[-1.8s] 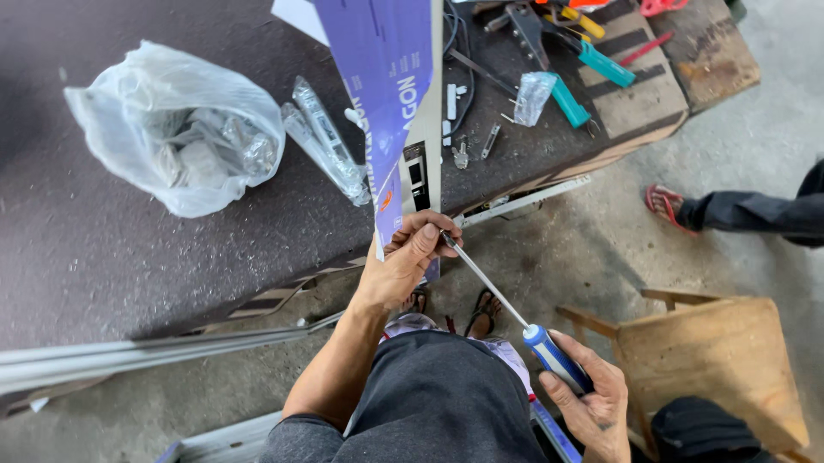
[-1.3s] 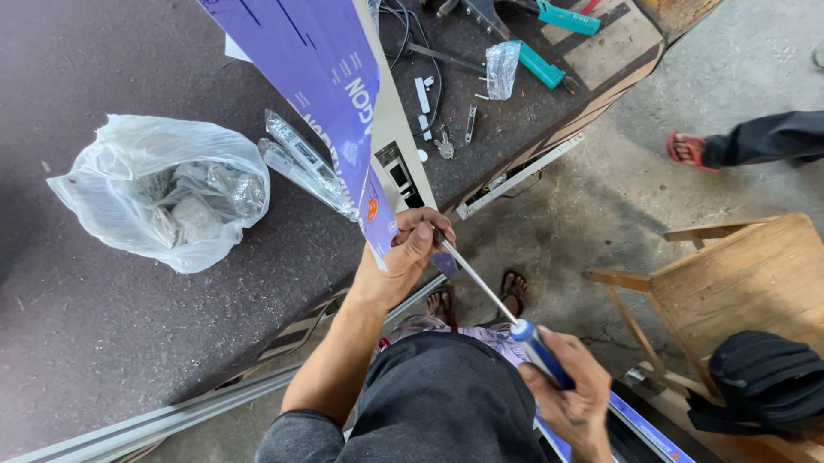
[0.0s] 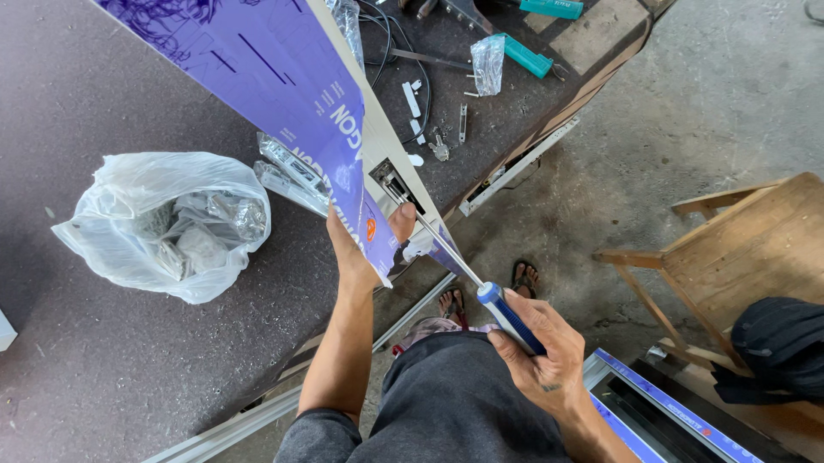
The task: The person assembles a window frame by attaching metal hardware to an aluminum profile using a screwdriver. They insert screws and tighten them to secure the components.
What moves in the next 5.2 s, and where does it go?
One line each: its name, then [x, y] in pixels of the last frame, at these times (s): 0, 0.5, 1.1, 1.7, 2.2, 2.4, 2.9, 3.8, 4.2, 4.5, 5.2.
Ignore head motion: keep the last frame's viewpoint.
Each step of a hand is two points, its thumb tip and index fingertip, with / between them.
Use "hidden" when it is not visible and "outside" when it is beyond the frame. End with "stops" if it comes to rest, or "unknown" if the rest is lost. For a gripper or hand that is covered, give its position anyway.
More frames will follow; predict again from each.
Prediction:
blue and white screwdriver: [484, 288] [494, 298] [499, 309] [505, 305] [505, 304] [505, 303] [498, 309] [497, 304] [496, 307] [497, 305] [491, 309]
aluminum window frame with purple film: [328, 129] [334, 129] [329, 127] [326, 119] [329, 117] [329, 115] [324, 114] [315, 116] [316, 117] [314, 118] [326, 121]
left hand: [408, 207]/[385, 179] [405, 209]/[379, 182] [397, 205]/[380, 192] [397, 204]/[376, 185] [390, 229]/[381, 190] [404, 243]/[387, 194] [412, 215]/[415, 224] [407, 212]/[416, 212] [403, 209]/[411, 212] [402, 209]/[413, 208] [407, 214]/[417, 222]
right hand: [491, 332]/[509, 290] [500, 340]/[516, 300] [518, 377]/[567, 343] [551, 385]/[596, 325] [534, 394]/[600, 338] [539, 386]/[606, 347] [529, 395]/[561, 352] [541, 391]/[562, 322] [529, 393]/[560, 321] [533, 371]/[544, 315] [498, 390]/[513, 292]

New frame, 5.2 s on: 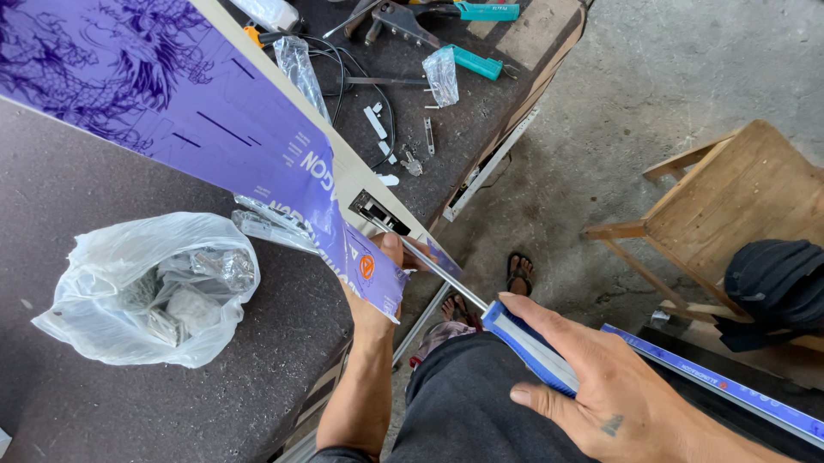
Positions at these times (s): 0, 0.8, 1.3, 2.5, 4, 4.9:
blue and white screwdriver: [492, 314] [521, 174] [459, 146] [438, 126] stops
aluminum window frame with purple film: [294, 161] [284, 171] [292, 187] [300, 166] stops
long white lock handle plate: [386, 180] [386, 180] [386, 180] [376, 140] [397, 240] [359, 211]
left hand: [391, 236]/[402, 241] [292, 335]/[310, 259] [271, 389]/[221, 333] [458, 231]/[440, 229] [411, 221]/[358, 230] [375, 204]/[335, 225]
right hand: [515, 392]/[510, 292] [538, 206]/[535, 183] [485, 143]/[464, 131] [423, 151]/[415, 147] [452, 227]/[440, 220] [456, 228]/[446, 220]

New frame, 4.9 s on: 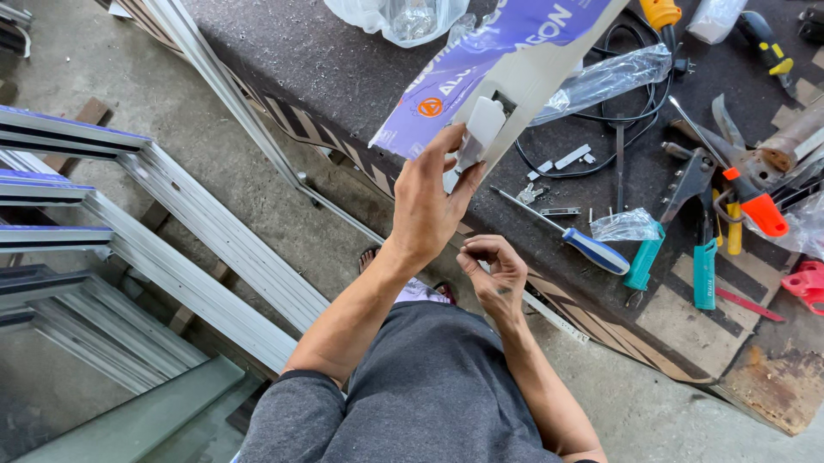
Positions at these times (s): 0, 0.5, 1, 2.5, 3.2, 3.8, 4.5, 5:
aluminum window frame with purple film: [515, 67] [507, 76] [498, 82] [282, 280] [322, 341] [353, 315] [303, 346] [201, 388]
long white lock handle plate: [474, 139] [492, 132] [489, 131] hidden [355, 313] [347, 323] [334, 319] [321, 354]
left hand: [483, 165]/[460, 122] [475, 163]/[469, 142] [461, 150]/[456, 132] [387, 232]/[372, 232] [322, 322]/[241, 364] [310, 327]/[271, 334] [295, 330]/[261, 339] [322, 295]/[277, 323]
right hand: [461, 257]/[468, 246] [462, 221]/[477, 204] [446, 175]/[477, 147] [373, 278]/[384, 250] [435, 309]/[418, 299] [602, 170]/[592, 160] [588, 226]/[584, 211] [430, 237]/[418, 235]

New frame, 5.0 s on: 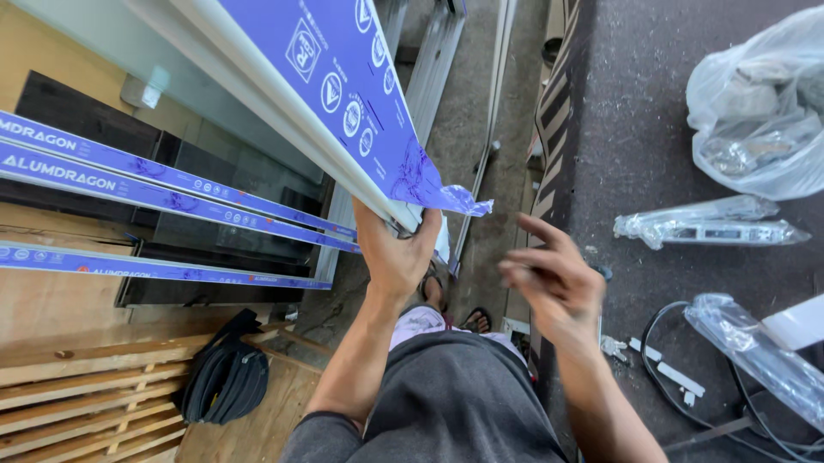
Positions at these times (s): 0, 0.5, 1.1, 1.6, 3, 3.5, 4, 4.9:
aluminum window frame with purple film: [360, 141] [330, 133] [323, 138] [329, 140] [354, 134] [343, 132] [350, 132] [332, 128]
long white lock handle plate: [409, 216] [384, 186] [388, 191] [397, 189] hidden hidden hidden hidden
left hand: [438, 203]/[404, 178] [398, 190]/[353, 174] [398, 197]/[368, 154] [402, 199]/[378, 161] [418, 208]/[401, 166] [409, 207]/[391, 163] [412, 205]/[396, 164] [403, 203]/[383, 162]
right hand: [527, 274]/[523, 261] [461, 101]/[457, 96] [447, 116]/[449, 92] [418, 197]/[416, 190] [410, 197]/[423, 186] [407, 195]/[414, 182] [407, 191]/[418, 182] [406, 198]/[408, 184]

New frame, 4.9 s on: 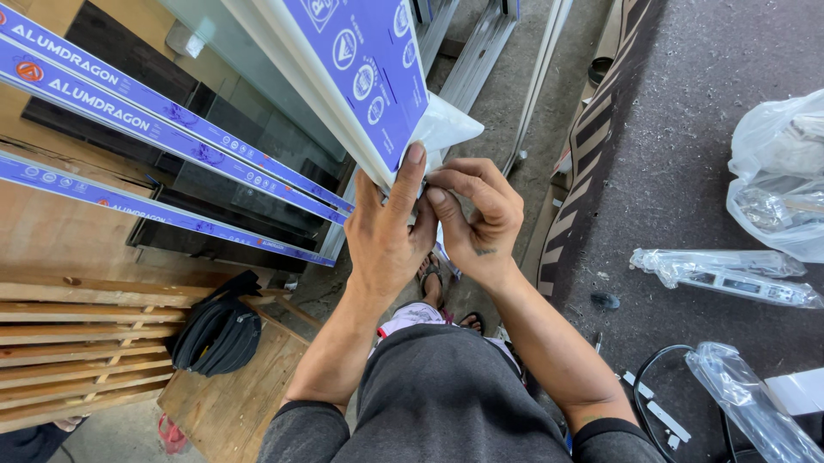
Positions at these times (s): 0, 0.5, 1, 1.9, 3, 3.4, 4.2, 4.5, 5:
blue and white screwdriver: [576, 437] [576, 437] [564, 435] [560, 242] [568, 240] [581, 229] [579, 228] stops
aluminum window frame with purple film: [371, 105] [363, 179] [359, 150] [351, 88] [370, 87] [375, 80] stops
long white lock handle plate: hidden [405, 211] [406, 196] [407, 166] hidden hidden hidden hidden hidden
left hand: [426, 194]/[416, 148] [399, 199]/[356, 163] unknown
right hand: [431, 189]/[436, 175] [532, 344]/[536, 318] outside/[572, 461] [591, 287]/[605, 259] [647, 280]/[689, 263] [689, 271]/[716, 248] [684, 261]/[733, 246] [670, 281]/[747, 246] [680, 289]/[726, 233]

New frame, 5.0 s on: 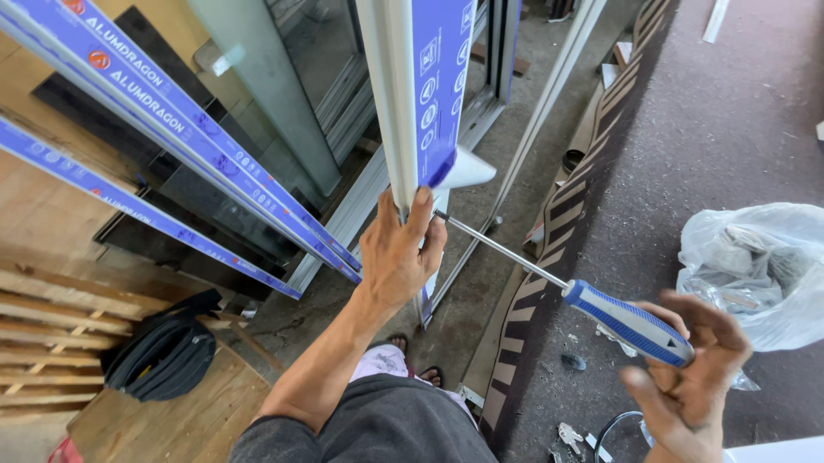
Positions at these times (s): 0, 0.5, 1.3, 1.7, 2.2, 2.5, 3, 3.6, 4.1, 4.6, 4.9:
blue and white screwdriver: [572, 291] [582, 309] [606, 299] [631, 298] [616, 309] [604, 322] [608, 338] [532, 372] [483, 337] [498, 310] [484, 310]
aluminum window frame with purple film: [420, 135] [439, 143] [470, 148] [483, 154] [474, 169] [454, 173] [446, 183] [471, 201] [474, 198] [497, 207] [494, 208]
left hand: [435, 218]/[423, 185] [441, 227]/[374, 177] [465, 227]/[438, 197] [474, 227]/[444, 195] [472, 233]/[444, 201] [469, 239]/[442, 213] [459, 270]/[432, 230] [461, 276]/[439, 248] [466, 280]/[445, 253] [469, 281]/[447, 255] [467, 289]/[444, 257]
right hand: [655, 359]/[691, 316] [659, 340]/[683, 334] [707, 361]/[733, 315] [725, 353]/[761, 326] [701, 353]/[721, 349] [679, 376]/[702, 358] [710, 399]/[694, 384] [558, 340]/[553, 331] [481, 310]/[501, 249] [478, 306]/[508, 252] [472, 299]/[496, 269]

